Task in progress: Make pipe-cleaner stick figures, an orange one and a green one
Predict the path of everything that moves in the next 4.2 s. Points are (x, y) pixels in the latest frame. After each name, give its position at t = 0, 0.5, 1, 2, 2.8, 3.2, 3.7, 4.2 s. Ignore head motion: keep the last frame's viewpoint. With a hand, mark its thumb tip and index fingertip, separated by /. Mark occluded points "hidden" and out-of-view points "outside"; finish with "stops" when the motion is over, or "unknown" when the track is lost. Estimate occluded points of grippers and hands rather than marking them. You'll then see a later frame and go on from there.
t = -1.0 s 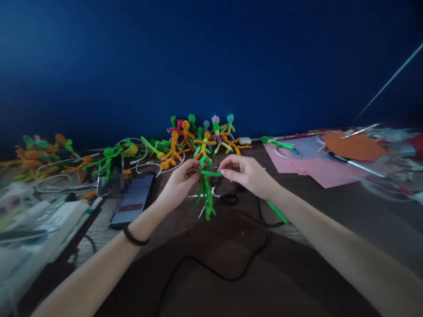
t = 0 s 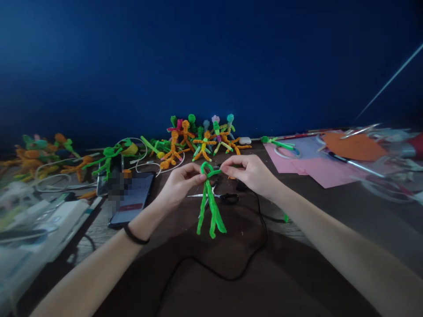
left hand: (208, 177)/(204, 176) (208, 174)/(207, 173) (208, 172)/(213, 168) (212, 180)/(214, 174) (209, 177)/(210, 179) (210, 185)/(211, 181) (209, 183)/(211, 181) (211, 183)/(209, 185)
right hand: (221, 169)/(221, 173) (219, 180)/(223, 186) (219, 181)/(216, 176) (218, 180)/(220, 180) (216, 180)/(220, 183) (216, 177)/(222, 178) (218, 179)/(213, 178) (219, 181)/(211, 180)

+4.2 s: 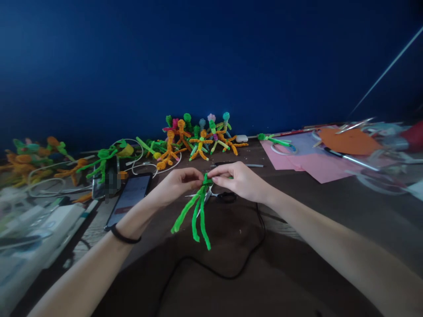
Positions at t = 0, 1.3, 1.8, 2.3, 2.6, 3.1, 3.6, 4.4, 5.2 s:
green pipe-cleaner stick figure: (203, 189) (199, 184) (202, 188) (200, 197) (203, 194) (174, 167) (171, 167) (188, 173) (190, 173)
left hand: (205, 184)/(203, 185) (204, 176)/(200, 177) (203, 180)/(202, 178) (205, 188)/(206, 188) (208, 186)/(205, 185) (172, 161)/(169, 162) (170, 160)/(170, 160) (189, 169)/(183, 170) (188, 169)/(183, 170)
right hand: (213, 180)/(205, 180) (209, 178)/(209, 176) (208, 182)/(210, 183) (208, 186)/(211, 188) (209, 183)/(211, 179) (236, 154)/(239, 161) (227, 162)/(229, 169) (214, 175)/(220, 180) (214, 178)/(221, 182)

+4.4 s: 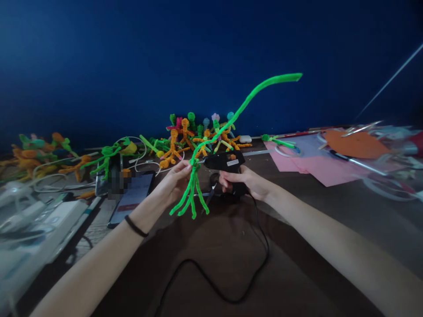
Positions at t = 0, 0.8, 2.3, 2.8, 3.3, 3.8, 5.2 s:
green pipe-cleaner stick figure: (194, 173) (196, 173) (195, 174) (196, 175) (211, 192) (212, 189) (210, 188)
black hot glue gun: (227, 163) (226, 164) (241, 154) (238, 167) (243, 164) stops
left hand: (195, 168)/(190, 169) (194, 169)/(189, 169) (194, 168)/(188, 168) (196, 169)/(191, 170) (214, 187)/(210, 186) (217, 191)/(211, 182) (214, 186)/(209, 179)
right hand: (222, 176)/(227, 180) (221, 178)/(228, 182) (234, 159)/(235, 170) (237, 165)/(250, 176) (231, 182)/(228, 184) (223, 179)/(224, 180) (220, 181)/(223, 179)

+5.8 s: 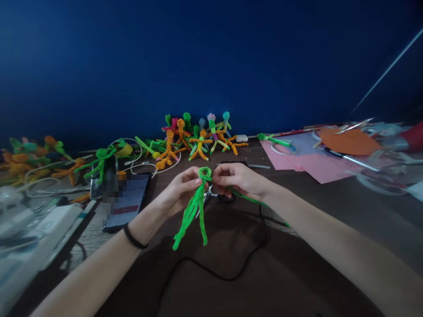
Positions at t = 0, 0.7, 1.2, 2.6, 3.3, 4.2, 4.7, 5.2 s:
green pipe-cleaner stick figure: (202, 187) (201, 183) (205, 189) (191, 175) (192, 175) (195, 179) stops
black hot glue gun: (235, 163) (235, 163) (235, 163) (232, 165) (231, 155) (226, 168) (226, 168) (234, 157)
left hand: (206, 183)/(201, 178) (200, 177)/(200, 170) (204, 185)/(202, 184) (186, 169)/(182, 170) (189, 172)/(185, 172) (193, 175)/(189, 174) stops
right hand: (212, 182)/(216, 181) (210, 181)/(212, 180) (209, 184)/(212, 186) (231, 172)/(238, 164) (223, 175)/(220, 169) (219, 184)/(227, 189) (221, 184)/(230, 189) (224, 165)/(224, 170)

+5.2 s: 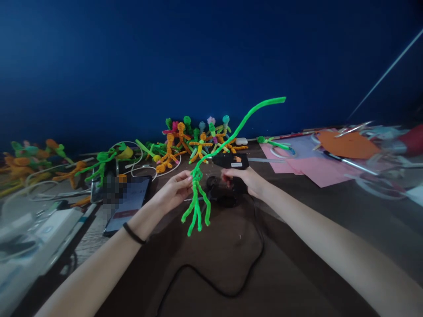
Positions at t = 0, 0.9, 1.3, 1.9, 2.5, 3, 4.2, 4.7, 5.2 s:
green pipe-cleaner stick figure: (196, 183) (204, 187) (205, 190) (204, 191) (206, 192) (207, 194) (187, 174) (186, 174) (191, 177)
black hot glue gun: (233, 163) hidden hidden (239, 170) (239, 170) (239, 170) (233, 166) (223, 160) (220, 164)
left hand: (196, 179)/(192, 177) (202, 181)/(199, 182) (205, 183)/(201, 183) (206, 187)/(202, 185) (206, 187)/(203, 187) (205, 188)/(205, 189) (182, 171)/(179, 170) (184, 171)/(184, 167) (190, 175)/(187, 172)
right hand: (224, 171)/(224, 176) (217, 176)/(213, 178) (213, 184)/(218, 185) (212, 186)/(210, 184) (211, 190)/(211, 189) (211, 190)/(212, 190) (234, 173)/(240, 175) (228, 173)/(224, 166) (224, 175)/(227, 172)

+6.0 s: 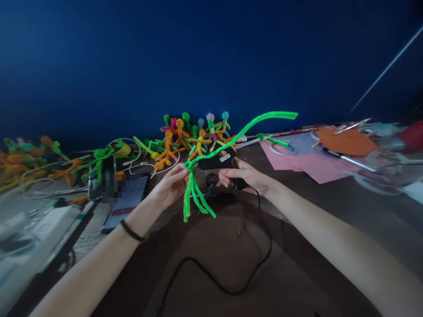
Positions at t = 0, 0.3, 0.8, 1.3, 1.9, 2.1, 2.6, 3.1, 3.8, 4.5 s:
green pipe-cleaner stick figure: (191, 173) (191, 173) (191, 174) (195, 179) (198, 187) (202, 194) (203, 191) stops
black hot glue gun: (220, 160) (220, 160) (220, 160) (228, 157) (230, 164) (234, 164) stops
left hand: (190, 172)/(187, 169) (190, 172)/(186, 170) (190, 173)/(187, 170) (193, 176)/(189, 173) (197, 184)/(194, 180) (203, 191)/(200, 188) (203, 189)/(200, 185) (201, 188)/(200, 184) (204, 183)/(203, 184) (204, 184)/(200, 184)
right hand: (223, 174)/(226, 168) (223, 174)/(226, 169) (223, 173)/(227, 168) (227, 162)/(225, 165) (230, 159)/(239, 172) (218, 168)/(222, 189) (211, 188)/(216, 191) (210, 185)/(211, 186) (210, 185)/(212, 184) (208, 188)/(211, 184)

